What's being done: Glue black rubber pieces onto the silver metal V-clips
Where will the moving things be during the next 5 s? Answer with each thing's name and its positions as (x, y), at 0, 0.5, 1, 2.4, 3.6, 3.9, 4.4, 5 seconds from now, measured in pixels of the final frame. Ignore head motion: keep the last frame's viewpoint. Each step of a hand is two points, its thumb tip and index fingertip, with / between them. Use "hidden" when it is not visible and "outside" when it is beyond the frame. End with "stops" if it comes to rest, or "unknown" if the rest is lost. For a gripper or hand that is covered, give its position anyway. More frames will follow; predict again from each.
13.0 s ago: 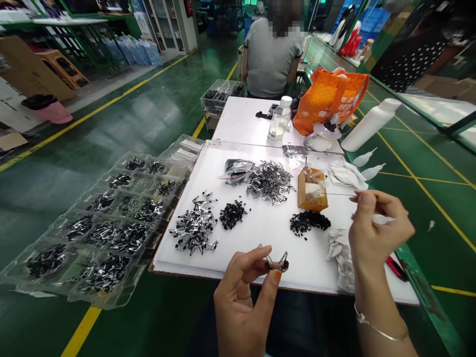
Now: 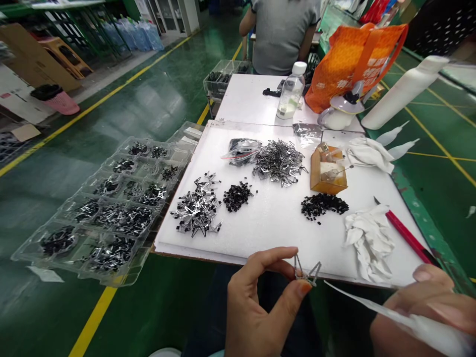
silver metal V-clip: (306, 275) (298, 275) (294, 273) (238, 255) (293, 265) (296, 265) (302, 268) (309, 272)
small white glue bottle with long nozzle: hidden hidden (418, 277) (302, 225) (355, 287) (355, 289) (361, 295) (346, 295)
small black rubber piece: hidden hidden hidden (278, 214) (332, 261) (332, 267) (332, 270) (309, 278)
left hand: (306, 273)/(296, 253) (298, 275)/(289, 253) (293, 272)/(287, 252) (243, 251)/(239, 251) (286, 268)/(291, 266) (288, 269)/(293, 269) (298, 272)/(298, 272) (304, 273)/(306, 272)

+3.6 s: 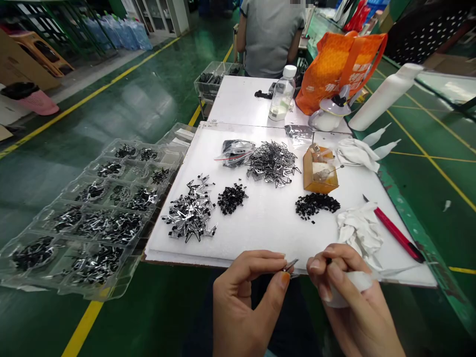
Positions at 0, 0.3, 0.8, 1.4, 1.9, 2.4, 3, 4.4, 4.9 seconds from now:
silver metal V-clip: (291, 267) (293, 267) (300, 270) (307, 273) (306, 272) (304, 273) (298, 266) (286, 274) (281, 282)
small white glue bottle with long nozzle: (351, 286) (351, 288) (357, 293) (343, 294) (342, 293) (339, 292) (323, 272) hidden (361, 195)
small black rubber piece: (328, 261) (328, 267) (328, 270) (307, 279) (306, 277) (304, 277) (296, 269) (282, 267) (275, 273)
left hand: (284, 270)/(289, 268) (286, 271)/(291, 271) (295, 274)/(296, 274) (302, 275)/(304, 273) (304, 278)/(307, 275) (306, 278)/(303, 278) (296, 267)/(297, 273) (282, 263)/(280, 269) (280, 264)/(276, 272)
right hand: (327, 263)/(323, 260) (325, 266)/(328, 268) (321, 270)/(329, 273) (303, 275)/(308, 283) (303, 272)/(308, 281) (299, 271)/(304, 277) (297, 266)/(304, 246) unknown

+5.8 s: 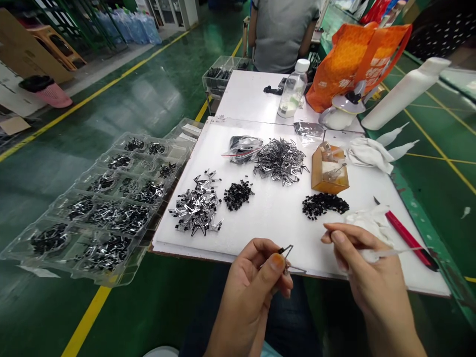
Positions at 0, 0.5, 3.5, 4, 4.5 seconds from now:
silver metal V-clip: (288, 260) (285, 259) hidden hidden (325, 275)
small white glue bottle with long nozzle: (364, 257) (345, 283) hidden hidden (379, 309)
small black rubber piece: (329, 232) (332, 258) hidden hidden (325, 281)
left hand: (289, 247)/(281, 250) (287, 250)/(292, 242) unknown
right hand: (331, 229)/(326, 224) (331, 258)/(325, 251) unknown

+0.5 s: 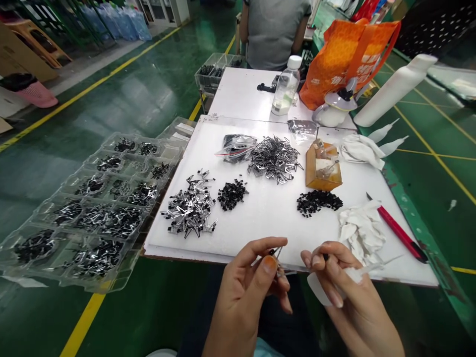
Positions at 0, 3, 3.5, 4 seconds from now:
silver metal V-clip: (277, 260) hidden hidden (318, 274)
small white glue bottle with long nozzle: (338, 282) hidden hidden (370, 307)
small black rubber piece: (325, 257) hidden hidden (317, 281)

